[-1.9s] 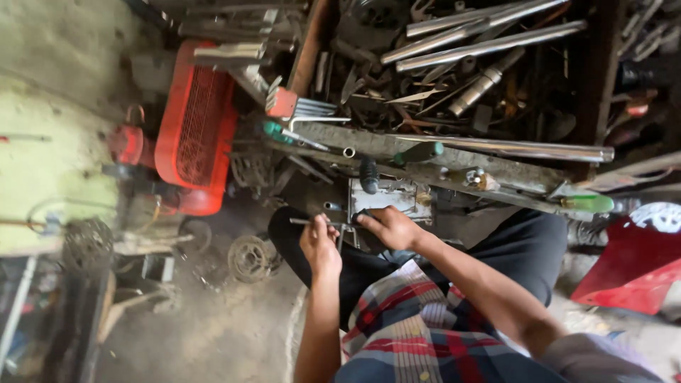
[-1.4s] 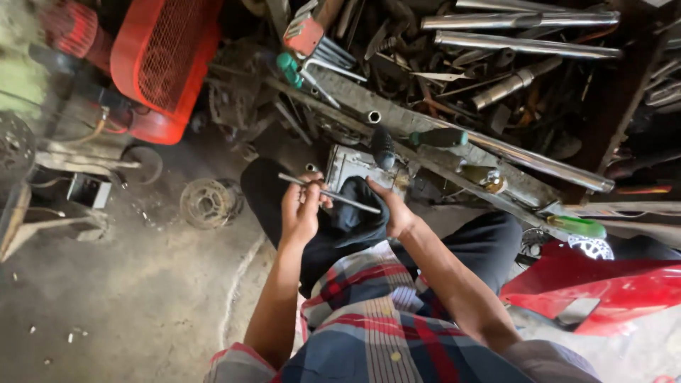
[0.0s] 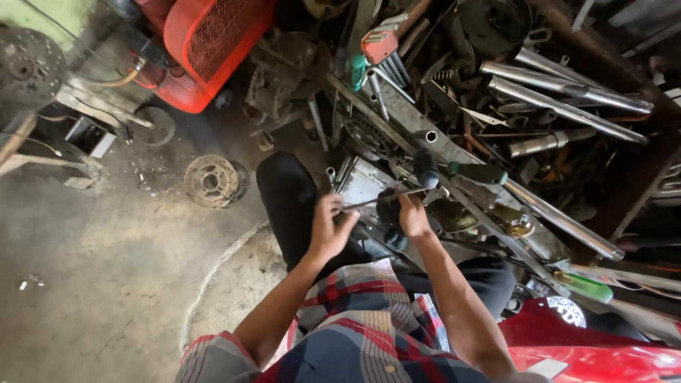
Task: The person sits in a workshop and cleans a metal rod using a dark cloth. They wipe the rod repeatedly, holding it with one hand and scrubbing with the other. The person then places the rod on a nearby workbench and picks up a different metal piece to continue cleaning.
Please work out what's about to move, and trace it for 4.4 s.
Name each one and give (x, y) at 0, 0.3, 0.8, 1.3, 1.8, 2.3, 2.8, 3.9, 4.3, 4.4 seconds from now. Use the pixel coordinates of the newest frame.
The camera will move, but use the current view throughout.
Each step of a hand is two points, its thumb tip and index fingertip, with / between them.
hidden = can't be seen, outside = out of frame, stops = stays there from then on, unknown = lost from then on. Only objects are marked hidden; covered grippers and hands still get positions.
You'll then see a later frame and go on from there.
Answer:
metal T-handle wrench: (381, 199) (398, 202) (401, 197) (397, 188) (388, 198) (391, 222) (387, 220) (365, 239) (344, 236) (346, 235)
dark cloth: (392, 218) (386, 225) (397, 232) (399, 220) (401, 221) (397, 224) (390, 230) (377, 211) (380, 223) (380, 222)
left hand: (352, 208)/(332, 193) (375, 208)/(371, 205) (384, 202)/(385, 198) (374, 196)/(373, 191) (382, 211)/(376, 202) (386, 258)/(384, 208) (409, 218)/(400, 209) (353, 290)/(375, 246) (335, 190)/(340, 171) (336, 192)/(345, 174)
right hand: (402, 187)/(393, 195) (407, 200)/(398, 194) (420, 208)/(399, 209) (417, 204)/(399, 199) (400, 207)/(393, 208) (396, 224)/(400, 221) (390, 239)/(396, 232) (377, 234)/(385, 225) (376, 251)/(391, 243) (379, 249)/(393, 241)

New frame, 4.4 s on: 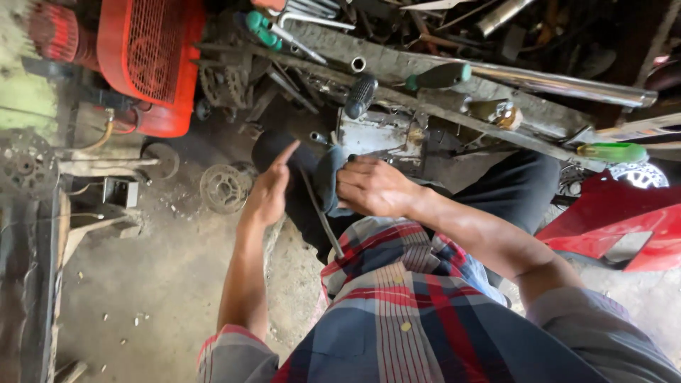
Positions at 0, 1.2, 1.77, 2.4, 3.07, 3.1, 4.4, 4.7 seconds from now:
metal T-handle wrench: (316, 202) (328, 177) (330, 173) (337, 189) (337, 175) (337, 173) (294, 175) (319, 180)
dark cloth: (333, 179) (338, 158) (344, 152) (349, 161) (351, 166) (351, 164) (342, 173) (340, 165)
left hand: (282, 166)/(293, 142) (283, 171)/(306, 150) (285, 175)/(329, 183) (304, 169)/(330, 193) (317, 176)/(329, 152) (324, 175)/(333, 160) (290, 180)/(302, 202) (313, 186)/(322, 210)
right hand: (344, 205)/(351, 193) (348, 184)/(352, 171) (355, 176)/(358, 163) (362, 182)/(366, 170) (359, 189)/(364, 176) (359, 188)/(363, 176) (349, 173)/(342, 172) (338, 163)/(330, 166)

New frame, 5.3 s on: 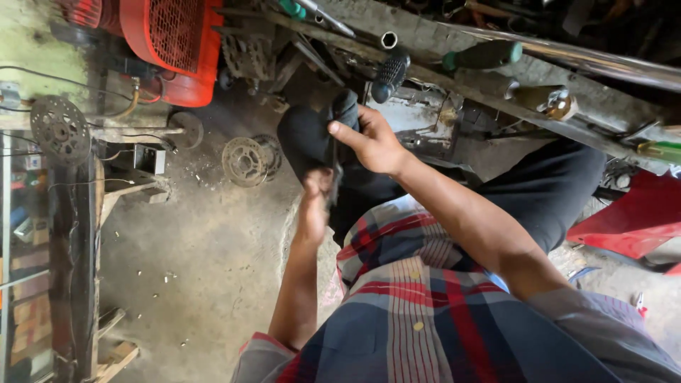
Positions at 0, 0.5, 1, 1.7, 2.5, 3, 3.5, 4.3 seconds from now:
metal T-handle wrench: (335, 170) (317, 166) (315, 141) (351, 126) (331, 140) (296, 142) (290, 140) (232, 193)
dark cloth: (343, 122) (322, 122) (317, 115) (403, 171) (389, 120) (415, 127) (423, 117) (313, 139)
left hand: (312, 184)/(332, 193) (316, 171)/(324, 182) (311, 167)/(320, 179) (328, 144)/(336, 157) (340, 144)/(338, 137) (312, 147)/(313, 135) (301, 143)/(301, 132) (239, 193)/(240, 183)
right hand: (331, 130)/(328, 128) (322, 136)/(313, 132) (317, 132)/(328, 132) (395, 139)/(388, 150) (380, 156)/(394, 141) (412, 152)/(409, 135) (411, 153)/(414, 123) (326, 146)/(303, 135)

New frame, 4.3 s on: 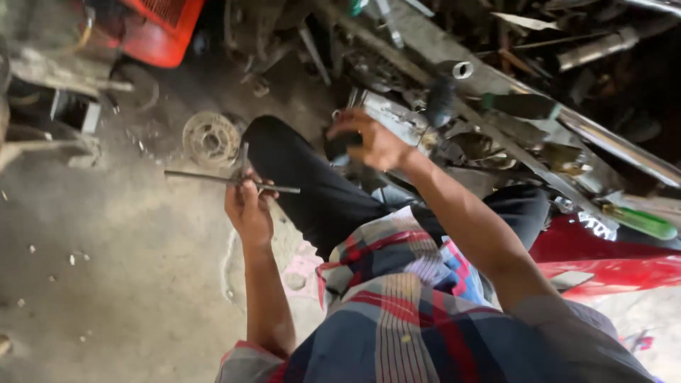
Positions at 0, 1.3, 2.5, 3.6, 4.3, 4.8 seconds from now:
metal T-handle wrench: (238, 182) (300, 147) (379, 323) outside outside outside
dark cloth: (340, 144) (339, 122) stops
left hand: (247, 184)/(249, 172) (314, 153)/(302, 136) (293, 104)/(276, 94) (301, 115)/(280, 113) (305, 119)/(286, 116) (304, 114)/(286, 113)
right hand: (354, 154)/(333, 138) (331, 168)/(329, 153) unknown

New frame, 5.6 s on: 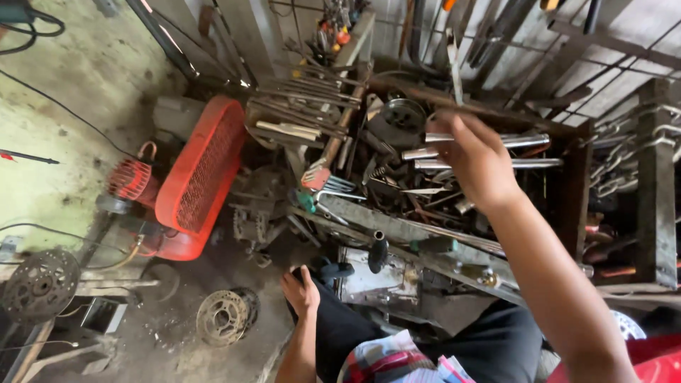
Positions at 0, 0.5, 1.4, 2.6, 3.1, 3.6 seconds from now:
dark cloth: (334, 271) (334, 271) (342, 257) (342, 262) (348, 264) (348, 264)
left hand: (304, 267)/(293, 267) (323, 284)/(315, 270) (338, 249)/(331, 246) (357, 276)/(341, 276) unknown
right hand: (459, 124)/(442, 118) (380, 350)/(367, 320) (416, 285)/(407, 291) (417, 304)/(414, 301) (420, 303)/(417, 300) (420, 312)/(417, 310)

